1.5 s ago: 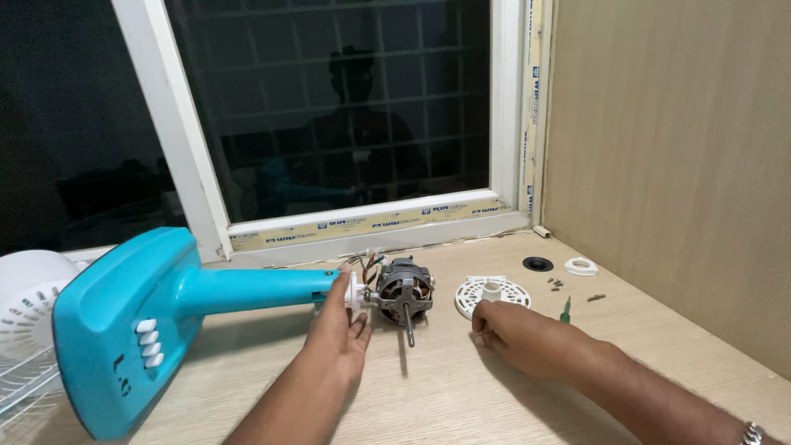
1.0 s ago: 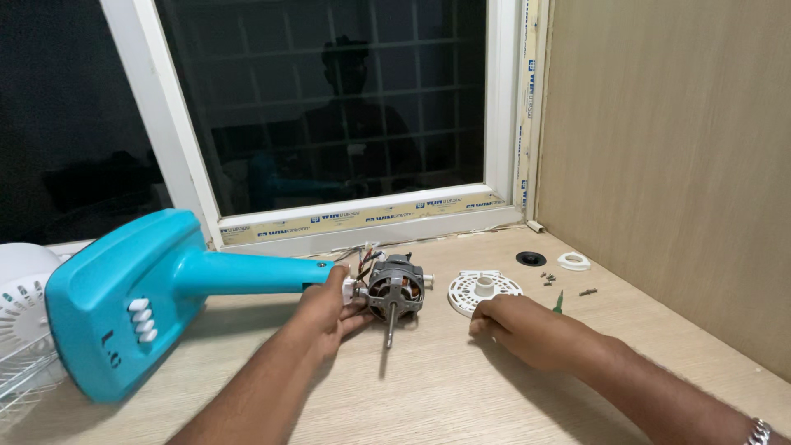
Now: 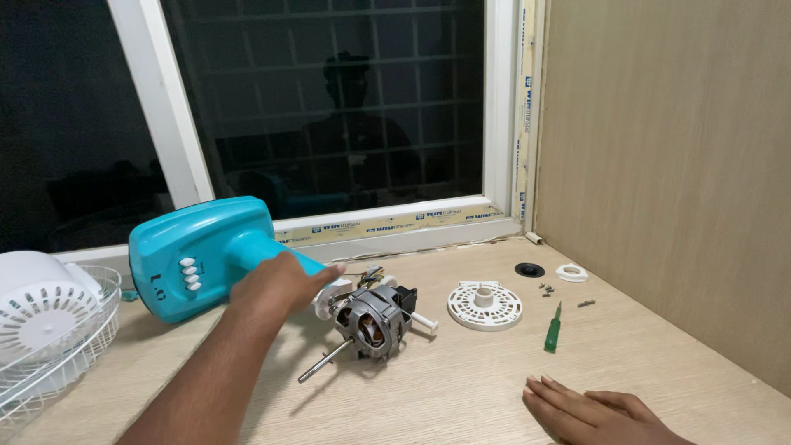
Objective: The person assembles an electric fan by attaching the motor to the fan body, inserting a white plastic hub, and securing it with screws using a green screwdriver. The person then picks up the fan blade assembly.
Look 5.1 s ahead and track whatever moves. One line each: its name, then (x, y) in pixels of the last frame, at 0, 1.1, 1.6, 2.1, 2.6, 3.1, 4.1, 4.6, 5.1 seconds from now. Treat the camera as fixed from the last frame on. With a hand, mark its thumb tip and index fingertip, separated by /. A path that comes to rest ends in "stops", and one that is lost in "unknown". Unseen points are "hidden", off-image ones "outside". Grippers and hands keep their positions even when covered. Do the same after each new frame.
turquoise fan body with motor: (256, 252) (262, 256) (236, 234) (231, 229) (230, 227) (234, 226) stops
left hand: (341, 274)/(295, 291) (401, 312)/(398, 294) (390, 283)/(381, 261) (343, 261)/(335, 237) (350, 260)/(341, 237) (392, 265)/(380, 245) (398, 273)/(379, 256) (398, 278)/(379, 265) (402, 278)/(384, 265)
right hand: (553, 434)/(536, 398) (522, 399)/(512, 386) (465, 362)/(468, 360) (454, 343)/(452, 348) (404, 272)/(394, 273) (408, 286)/(402, 283) (405, 292)/(398, 277) (407, 297)/(394, 293) (405, 303)/(398, 296)

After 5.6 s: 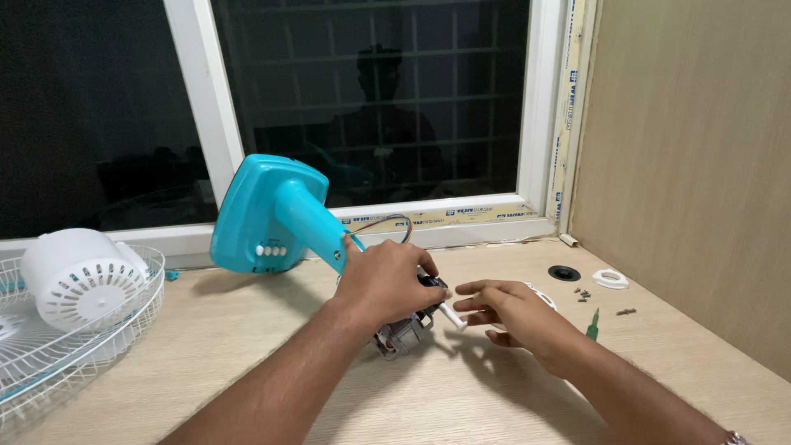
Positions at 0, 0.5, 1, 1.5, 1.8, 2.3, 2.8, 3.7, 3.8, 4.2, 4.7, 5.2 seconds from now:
turquoise fan body with motor: (304, 215) (314, 215) (311, 229) (307, 234) (282, 250) (244, 278) (247, 273) (247, 276) (249, 278) stops
white perforated plastic hub: (536, 295) (536, 295) (536, 295) (536, 295) (536, 295) (536, 295) (519, 302) (466, 288) (461, 288) (444, 278) (449, 272) (442, 298)
left hand: (441, 299)/(427, 282) (429, 245)/(413, 236) (322, 238)/(302, 261) (335, 240)/(332, 258) (329, 252)/(328, 267) (318, 265)/(325, 286) (403, 321)/(393, 345) (420, 292)/(416, 281) (420, 284)/(418, 266) (430, 281)/(397, 210) (438, 268)/(426, 233) (411, 303)/(418, 270)
right hand: (478, 295)/(460, 298) (452, 325)/(453, 315) (459, 321)/(452, 313) (457, 324)/(452, 314) (460, 314)/(454, 310) (508, 273)/(515, 269) (512, 300)/(528, 288) (463, 303)/(470, 268) (456, 305)/(462, 270) (448, 300)/(452, 259) (452, 288)/(453, 260) (448, 312)/(449, 295)

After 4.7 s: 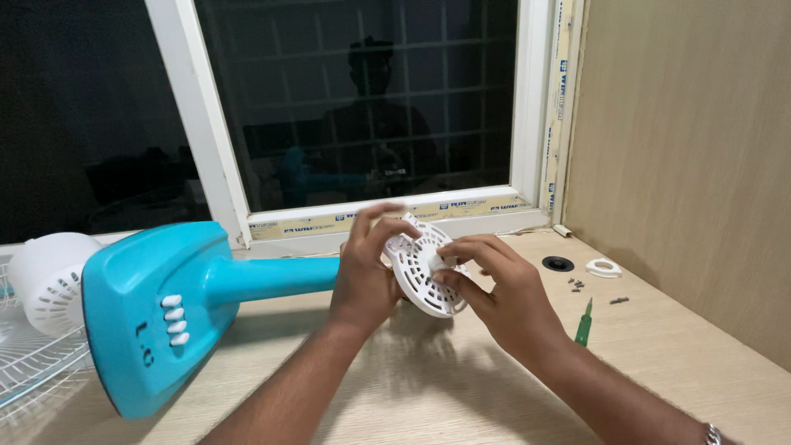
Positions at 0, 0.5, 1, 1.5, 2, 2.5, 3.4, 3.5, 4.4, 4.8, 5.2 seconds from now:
turquoise fan body with motor: (247, 279) (243, 280) (246, 279) (248, 278) (243, 283) (245, 287) (225, 307) stops
white perforated plastic hub: (426, 266) (427, 292) (434, 296) (425, 284) (436, 276) (438, 284) (435, 293) (437, 292) (433, 294) (435, 291) (439, 290)
left hand: (428, 266)/(415, 230) (403, 301)/(409, 268) (420, 304)/(402, 294) (417, 302)/(403, 293) (429, 314)/(380, 243) (381, 299)/(379, 261) (437, 338)/(438, 231) (444, 332)/(440, 237) (450, 271)/(443, 251) (439, 266)/(436, 253) (444, 275)/(442, 261)
right hand: (441, 285)/(442, 257) (438, 309)/(439, 292) (443, 307)/(446, 294) (448, 307)/(445, 292) (449, 261)/(448, 247) (444, 251)/(442, 235) (439, 247)/(435, 230) (440, 249)/(434, 230) (443, 249)/(436, 237) (452, 311)/(468, 210) (443, 354)/(452, 253)

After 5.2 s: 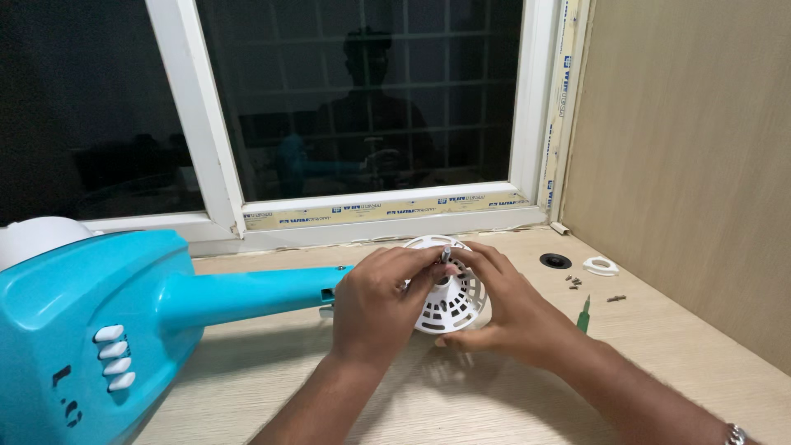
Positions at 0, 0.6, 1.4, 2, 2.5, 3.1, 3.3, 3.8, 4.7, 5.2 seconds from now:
small metal screw: (573, 287) (573, 287) (573, 287) (573, 287) (573, 287) (520, 264) (502, 256) (452, 235) hidden hidden
right hand: (441, 352)/(450, 245) (436, 347)/(445, 244) (470, 286)/(483, 226) (606, 278)/(602, 270) (580, 286)/(576, 281) (580, 284)/(573, 288) (553, 264)/(555, 273) (463, 239)/(454, 231) (442, 259)/(437, 246) (448, 260)/(443, 251)

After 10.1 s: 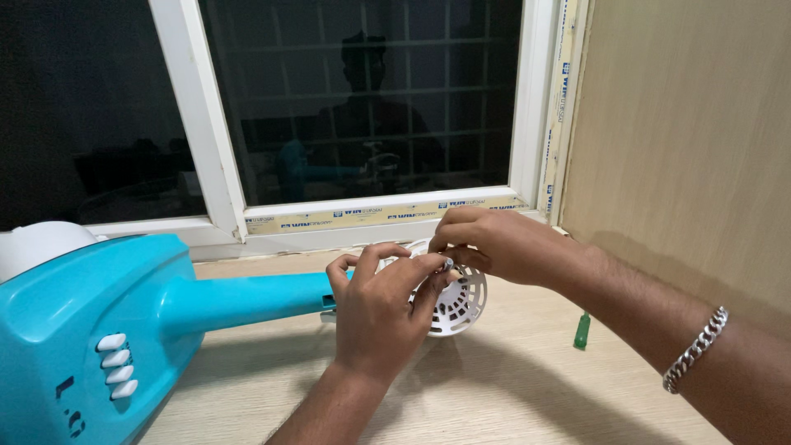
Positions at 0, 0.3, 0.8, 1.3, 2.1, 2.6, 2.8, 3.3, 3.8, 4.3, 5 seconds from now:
right hand: (449, 261)/(436, 250) (447, 261)/(439, 253) (449, 233)/(444, 224) (448, 260)/(439, 253) (450, 270)/(437, 255) (450, 270)/(435, 251) (447, 265)/(438, 248) (452, 266)/(442, 249) (445, 255)/(448, 240) (579, 250)/(579, 248) (566, 281)/(575, 285)

